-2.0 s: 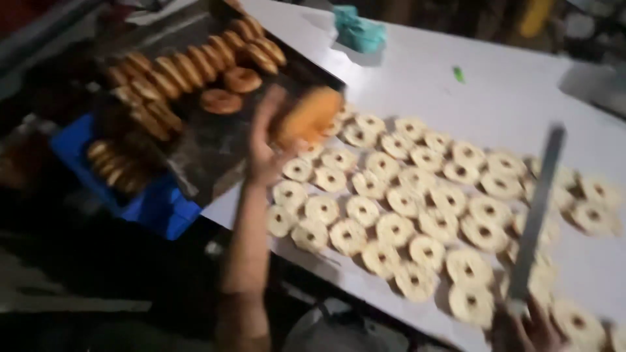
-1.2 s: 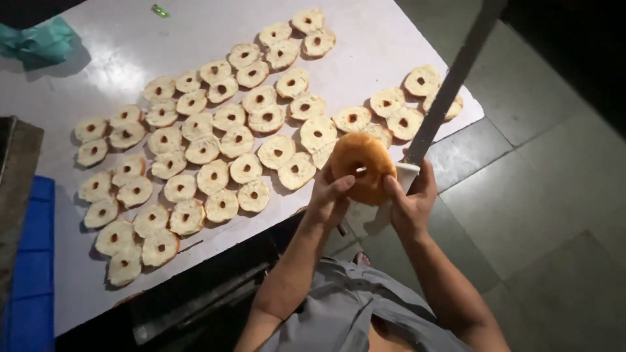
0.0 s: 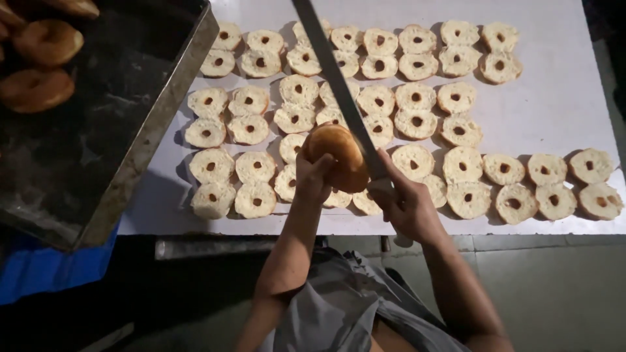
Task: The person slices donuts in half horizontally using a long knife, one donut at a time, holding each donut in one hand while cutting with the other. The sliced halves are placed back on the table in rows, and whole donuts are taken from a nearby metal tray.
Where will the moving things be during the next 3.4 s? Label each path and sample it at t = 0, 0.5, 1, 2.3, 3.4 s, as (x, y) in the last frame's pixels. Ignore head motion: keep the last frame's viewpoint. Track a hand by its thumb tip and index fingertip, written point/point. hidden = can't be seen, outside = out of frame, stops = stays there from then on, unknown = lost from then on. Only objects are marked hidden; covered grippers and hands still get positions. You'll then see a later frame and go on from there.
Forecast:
long knife with white handle: (342, 98) (344, 175) (402, 141) (561, 215) (571, 212)
golden ring donut: (336, 158) (304, 133) (415, 164) (476, 99) (477, 114)
left hand: (332, 159)/(329, 128) (290, 125)/(287, 111) (414, 158)/(407, 139) (483, 108)/(470, 84) (496, 120)/(495, 95)
right hand: (377, 196)/(381, 152) (383, 249)/(382, 214) (427, 241)/(436, 204) (533, 261)/(558, 249) (534, 253)/(555, 246)

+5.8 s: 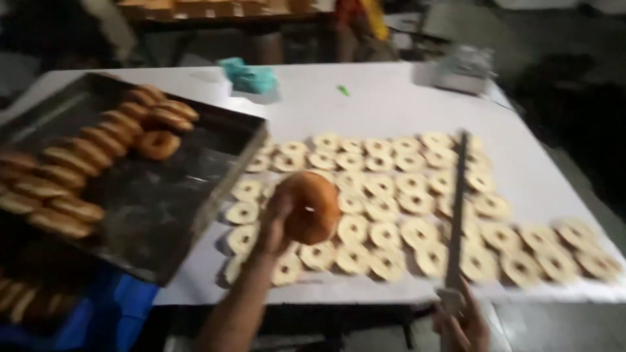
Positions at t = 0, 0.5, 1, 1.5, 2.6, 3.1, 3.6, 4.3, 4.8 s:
long knife with white handle: hidden outside outside (500, 194) (462, 186) (416, 217) (404, 229) (545, 219) (611, 220)
golden ring donut: (307, 207) outside outside (468, 235) (516, 236) (426, 212) (386, 191) (520, 169) (528, 155)
left hand: (286, 198)/(317, 200) outside/(556, 336) outside/(550, 351) (423, 236)/(432, 223) (485, 248)/(469, 225) (407, 217)/(390, 205) (372, 195)/(356, 189) (485, 173)/(477, 174) (492, 176)/(486, 161)

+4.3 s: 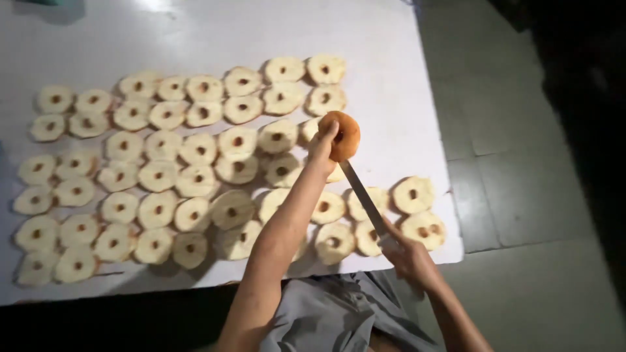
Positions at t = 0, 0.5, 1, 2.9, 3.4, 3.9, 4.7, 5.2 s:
long knife with white handle: (364, 198) (452, 196) (463, 139) hidden hidden (245, 180) (192, 196) (211, 215)
golden ring donut: (338, 136) (366, 114) (384, 91) hidden hidden (348, 99) stops
golden ring donut: hidden hidden hidden hidden hidden outside (210, 248) (187, 207)
left hand: (335, 125)/(336, 122) (361, 121)/(356, 101) (377, 97)/(384, 81) outside outside outside (208, 244)/(217, 214) (183, 205)/(189, 185)
right hand: (386, 254)/(385, 221) (466, 264)/(472, 231) (468, 207)/(481, 181) unknown

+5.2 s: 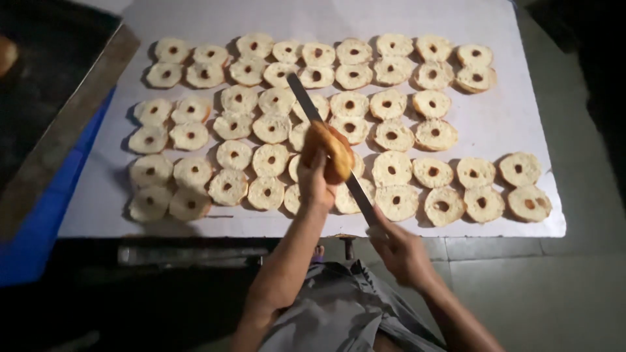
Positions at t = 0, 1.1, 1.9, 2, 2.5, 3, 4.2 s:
long knife with white handle: (342, 166) (526, 251) (602, 231) (610, 230) (620, 235) (577, 210) hidden
golden ring donut: (330, 152) (437, 125) (458, 129) (455, 129) (436, 119) (472, 123) (472, 123)
left hand: (322, 151)/(318, 136) (441, 115)/(427, 109) (450, 119)/(454, 97) (441, 108)/(449, 87) (445, 130)/(444, 110) (470, 105)/(468, 72) outside
right hand: (376, 242)/(378, 206) (532, 329)/(544, 296) (607, 300)/(619, 272) (611, 300)/(624, 273) (618, 298)/outside (578, 275)/(589, 247) unknown

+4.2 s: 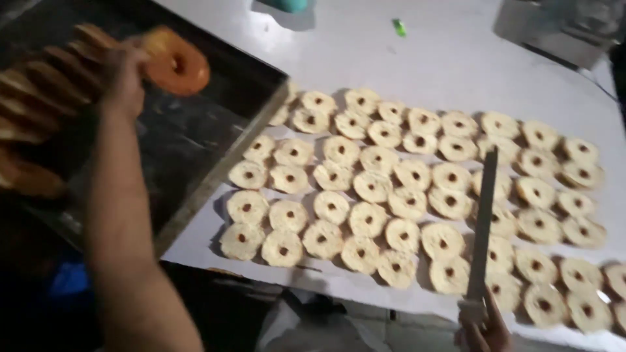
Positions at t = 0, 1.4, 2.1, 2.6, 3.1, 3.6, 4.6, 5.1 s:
long knife with white handle: hidden (488, 270) (486, 260) (624, 329) outside outside outside outside
golden ring donut: (174, 62) (499, 251) (501, 234) outside (588, 201) (608, 206) (583, 198) outside
left hand: (153, 54)/(154, 42) (486, 236)/(487, 216) (497, 222)/(493, 209) (619, 289)/(606, 277) (571, 186)/(559, 182) (584, 202)/(604, 193) (575, 212)/(578, 192) (551, 289)/(548, 273)

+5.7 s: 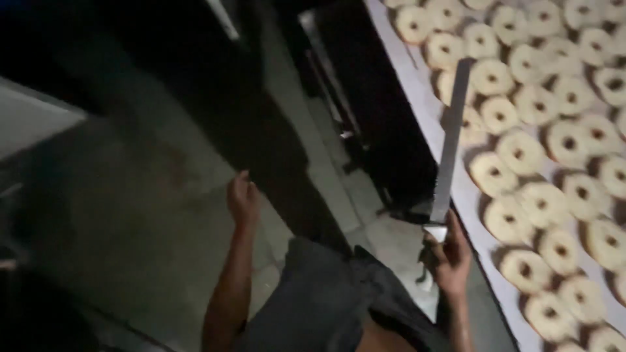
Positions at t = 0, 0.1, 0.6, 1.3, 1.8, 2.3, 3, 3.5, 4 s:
long knife with white handle: (447, 166) (433, 159) (474, 107) (449, 133) (420, 237) outside outside outside outside
golden ring donut: hidden hidden hidden outside (420, 93) outside outside outside outside
left hand: (259, 191)/(254, 181) (250, 165)/(246, 157) outside outside (397, 50)/(429, 77) outside outside outside outside
right hand: (433, 249)/(450, 218) (419, 220)/(437, 190) (430, 169)/(458, 154) (386, 158)/(420, 162) (342, 234)/(376, 249) outside outside outside outside

